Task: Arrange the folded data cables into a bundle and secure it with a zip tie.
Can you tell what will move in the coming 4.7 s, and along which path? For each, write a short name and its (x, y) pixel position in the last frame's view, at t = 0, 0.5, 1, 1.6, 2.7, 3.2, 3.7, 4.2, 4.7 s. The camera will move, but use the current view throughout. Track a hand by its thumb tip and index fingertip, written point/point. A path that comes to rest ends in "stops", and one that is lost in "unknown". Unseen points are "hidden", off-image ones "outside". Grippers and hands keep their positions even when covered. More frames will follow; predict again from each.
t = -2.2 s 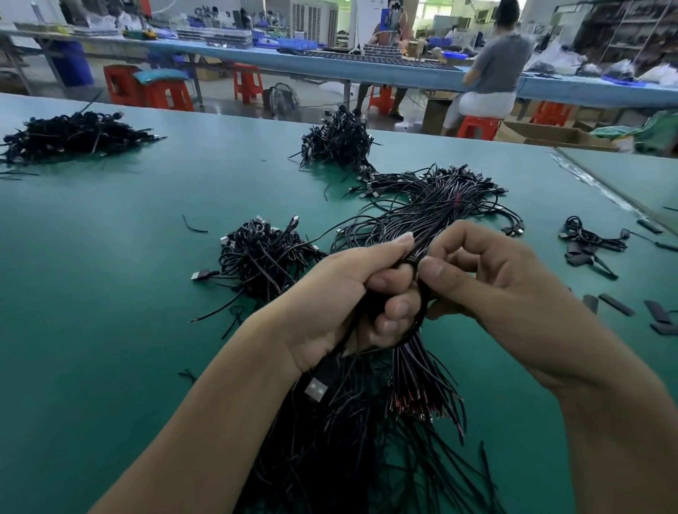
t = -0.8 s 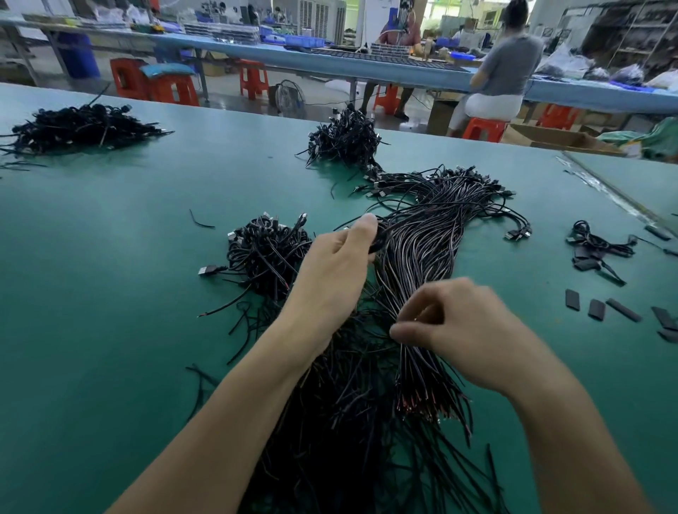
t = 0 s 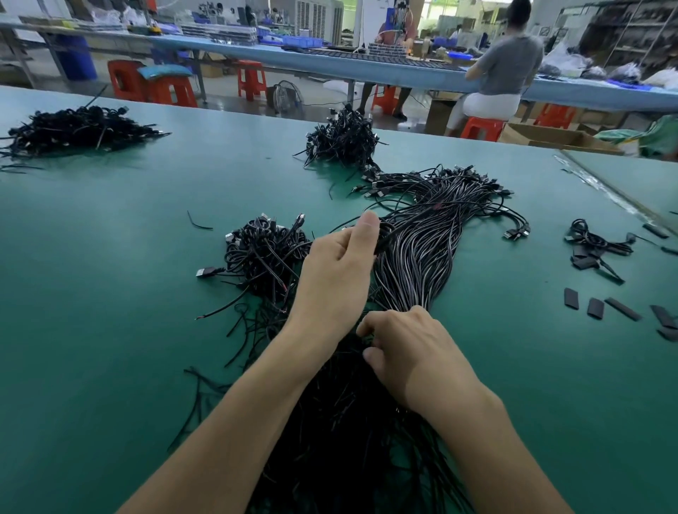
black USB cable: (378, 240) (375, 242) (399, 255) (392, 242) (349, 334) (411, 314) (417, 326) (404, 310) (420, 235)
black twist tie: hidden hidden (423, 243) (428, 247) hidden (450, 291) (420, 309) (423, 278) (425, 249)
left hand: (374, 209)/(343, 263) (365, 211)/(346, 263) (384, 219)/(396, 286) (370, 207)/(420, 231) (389, 232)/(380, 296) (412, 281)/(432, 355) (448, 366)/(413, 359) (431, 326)/(407, 330) (422, 251)/(427, 244)
right hand: (364, 340)/(351, 323) (359, 342)/(347, 323) (420, 243)/(430, 233) (400, 256)/(393, 249) (382, 284)/(383, 277) (411, 295)/(418, 288) (407, 317)/(406, 313) (403, 294)/(412, 309) (432, 233)/(424, 251)

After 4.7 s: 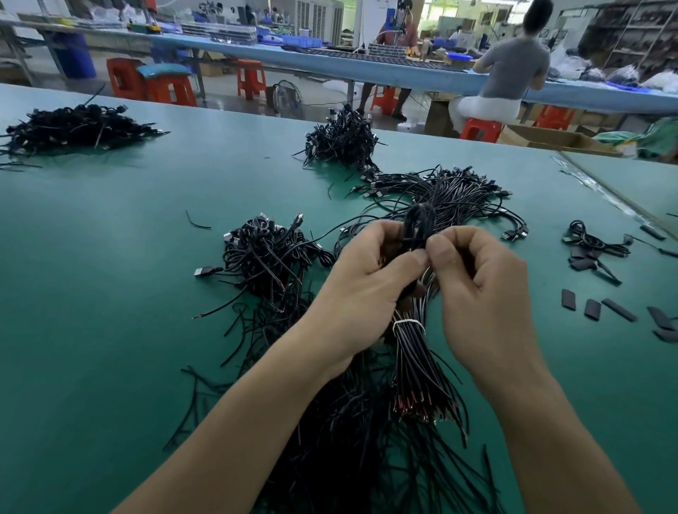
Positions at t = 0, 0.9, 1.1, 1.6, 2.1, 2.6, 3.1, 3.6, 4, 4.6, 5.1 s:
black USB cable: (417, 235) (426, 254) (418, 229) (445, 273) (407, 252) (418, 269) (429, 242) (414, 259) (420, 266) (280, 224) hidden
black twist tie: (423, 249) (422, 244) (422, 243) hidden hidden hidden hidden (421, 269) (420, 276) hidden hidden
left hand: (420, 251)/(425, 244) (410, 226)/(432, 239) (422, 249)/(405, 215) (425, 275)/(435, 286) (414, 268)/(422, 271) (403, 237)/(437, 253) (401, 235)/(441, 284) (424, 273)/(425, 255) (418, 278)/(418, 261) (306, 219)/(267, 201) (395, 333)/(412, 311)
right hand: (430, 234)/(422, 251) (431, 241)/(425, 260) (422, 245)/(417, 262) (441, 241)/(437, 262) (410, 256)/(407, 272) (413, 263)/(417, 277) (433, 243)/(430, 261) (418, 263)/(412, 280) (415, 273)/(425, 289) (384, 337)/(405, 328) (411, 320)/(414, 334)

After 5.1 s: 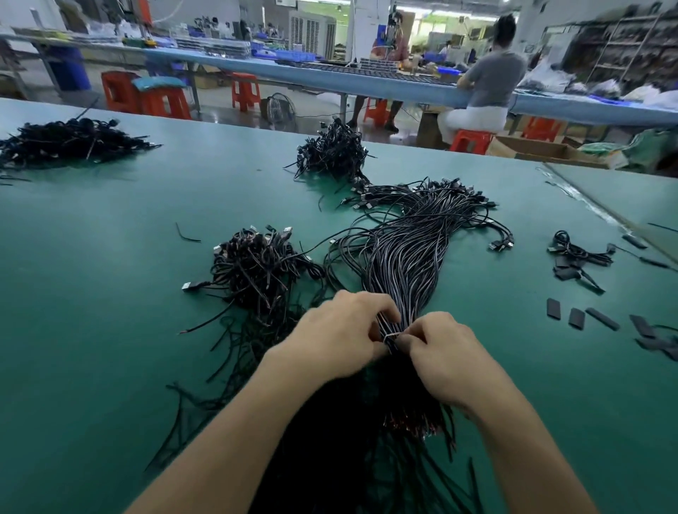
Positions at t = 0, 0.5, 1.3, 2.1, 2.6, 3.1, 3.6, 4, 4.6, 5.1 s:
black USB cable: hidden (406, 333) (478, 380) (408, 350) (435, 368) (471, 392) (407, 347) (463, 387) (409, 352) (453, 394)
left hand: (383, 345)/(398, 323) (401, 328)/(391, 331) (384, 325)/(383, 334) (390, 327)/(390, 333) (392, 326)/(389, 334) (387, 319)/(385, 329) (391, 323)/(389, 329) (386, 321)/(385, 333) (390, 323)/(389, 329) (383, 321)/(382, 333)
right hand: (397, 332)/(401, 345) (406, 320)/(421, 344) (466, 347)/(480, 366) (405, 336)/(419, 340) (414, 343)/(430, 351) (469, 397)/(474, 408) (395, 331)/(418, 340) (446, 393)/(475, 402) (405, 340)/(420, 350) (433, 381)/(465, 397)

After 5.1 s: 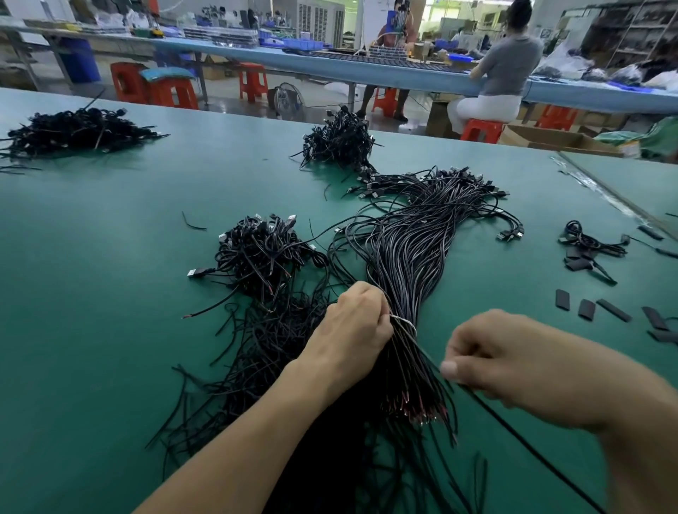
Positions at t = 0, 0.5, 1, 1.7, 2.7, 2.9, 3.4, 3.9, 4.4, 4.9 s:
black USB cable: (456, 382) (404, 342) (442, 399) (440, 360) (410, 342) (471, 383) (407, 334) (462, 368) (402, 336) (492, 378)
left hand: (386, 308)/(385, 321) (388, 313)/(389, 320) (387, 309)/(386, 321) (384, 309)/(385, 318) (386, 310)/(384, 317) (382, 307)/(379, 316) (387, 306)/(386, 314) (388, 306)/(387, 317) (387, 304)/(387, 309) (379, 291)/(383, 295)
right hand: (435, 368)/(467, 384) (393, 330)/(423, 345) (431, 351)/(456, 363) (418, 349)/(434, 363) (400, 326)/(417, 349) (447, 376)/(449, 380) (401, 310)/(429, 338) (443, 364)/(470, 372) (394, 326)/(410, 335) (438, 316)/(442, 328)

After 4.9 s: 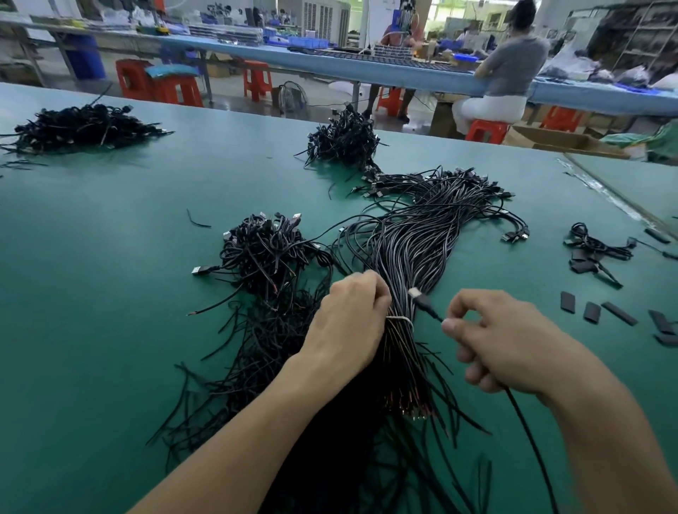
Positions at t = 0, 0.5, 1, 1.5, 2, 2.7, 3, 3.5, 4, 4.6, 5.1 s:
black USB cable: (498, 379) (435, 288) (492, 331) (371, 309) (390, 316) (391, 296) (422, 322) (386, 281) (411, 324) (411, 335) (400, 310)
left hand: (384, 291)/(388, 295) (395, 271)/(372, 299) (469, 269)/(475, 361) (378, 233)/(396, 217) (394, 235)/(430, 245) (384, 214)/(432, 219) (434, 274)/(448, 340) (372, 202)/(422, 213) (429, 285)/(422, 353) (425, 261)/(391, 307) (402, 234)/(424, 320)
right hand: (444, 317)/(448, 329) (431, 288)/(433, 308) (444, 262)/(441, 265) (386, 327)/(407, 361) (390, 337)/(404, 359) (403, 308)/(406, 347) (439, 273)/(429, 294) (390, 315)/(381, 346) (420, 302)/(432, 299) (417, 291)/(428, 295) (403, 254)/(418, 263)

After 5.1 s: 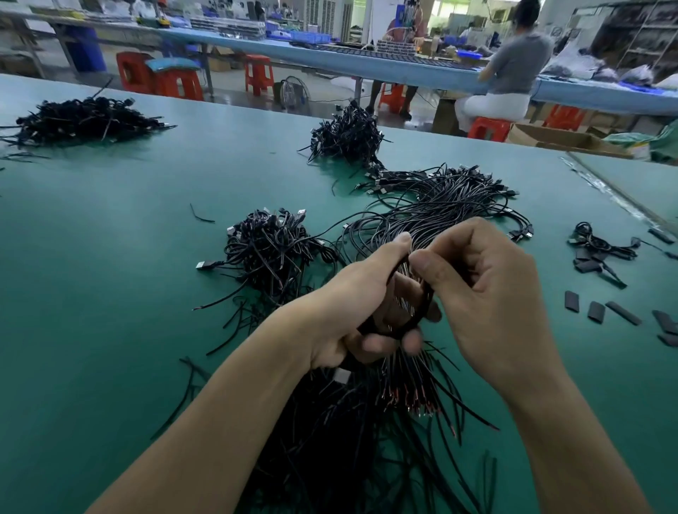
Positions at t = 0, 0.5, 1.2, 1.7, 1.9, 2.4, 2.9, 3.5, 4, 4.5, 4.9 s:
black USB cable: (408, 307) (371, 233) (356, 222) (390, 242) (420, 265) (402, 243) (392, 302) (414, 312) (401, 280) (424, 230) (435, 266)
black twist tie: hidden hidden hidden (433, 259) (436, 263) (408, 256) hidden hidden hidden (438, 239) hidden
left hand: (410, 231)/(431, 318) (370, 208)/(343, 260) (347, 193)/(337, 258) (382, 209)/(379, 273) (413, 238)/(451, 257) (381, 206)/(422, 246) (402, 245)/(397, 310) (449, 378)/(413, 333) (424, 303)/(412, 302) (429, 242)/(436, 218) (429, 226)/(447, 245)
right hand: (411, 251)/(427, 260) (325, 374)/(337, 354) (336, 368)/(331, 357) (424, 265)/(427, 256) (420, 253)/(411, 244) (400, 268)/(421, 260) (397, 274)/(393, 272) (414, 295)/(405, 300) (411, 268)/(406, 279) (431, 245)/(422, 259) (431, 247)/(424, 256)

